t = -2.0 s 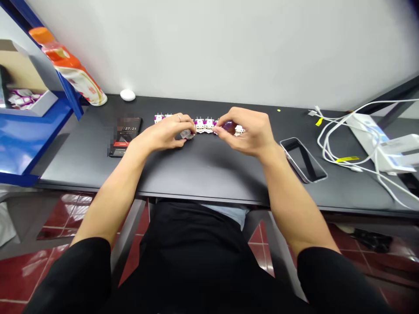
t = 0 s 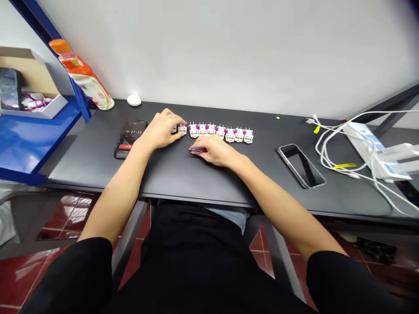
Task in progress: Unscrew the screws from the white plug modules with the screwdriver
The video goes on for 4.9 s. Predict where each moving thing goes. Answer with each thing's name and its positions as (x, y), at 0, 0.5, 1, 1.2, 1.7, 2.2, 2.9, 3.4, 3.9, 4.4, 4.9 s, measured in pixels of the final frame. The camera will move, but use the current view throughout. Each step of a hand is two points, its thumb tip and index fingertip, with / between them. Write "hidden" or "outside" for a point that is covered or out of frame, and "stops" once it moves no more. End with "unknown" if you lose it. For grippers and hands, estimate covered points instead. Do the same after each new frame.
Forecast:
purple-handled screwdriver: (198, 150) (191, 145) (184, 134) (208, 122) (234, 121) (226, 129) (221, 130) (217, 139) (215, 141) (216, 142) (219, 144)
white and purple plug module: (194, 130) (194, 130) (194, 130) (182, 126) (194, 139) (202, 150) (208, 155) stops
left hand: (184, 134)/(187, 127) (179, 132)/(187, 125) (166, 112)/(179, 108) (184, 126)/(189, 116) (192, 143)/(196, 138) (203, 155)/(205, 149) (209, 160)/(210, 153) (209, 161)/(208, 154) (210, 161)/(210, 154) (210, 164)/(211, 157) (210, 165)/(210, 157)
right hand: (195, 150)/(192, 157) (189, 145)/(188, 153) (184, 132)/(182, 133) (201, 124)/(199, 126) (223, 121)/(223, 128) (215, 124)/(215, 131) (209, 129)/(212, 131) (218, 133)/(216, 137) (215, 135)/(207, 131) (215, 136)/(206, 133) (217, 135)/(209, 135)

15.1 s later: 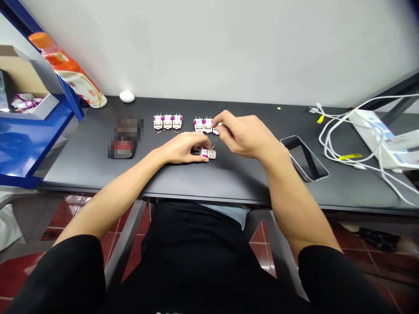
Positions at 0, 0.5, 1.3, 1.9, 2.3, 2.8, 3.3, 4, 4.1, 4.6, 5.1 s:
right hand: (219, 130)/(212, 126) (221, 132)/(212, 125) (220, 130)/(211, 122) (221, 132)/(210, 121) (223, 133)/(210, 123) (219, 136)/(207, 127) (214, 131)/(206, 125) (213, 133)/(205, 132) (214, 134)/(202, 134) (208, 137)/(204, 129) (215, 135)/(211, 133)

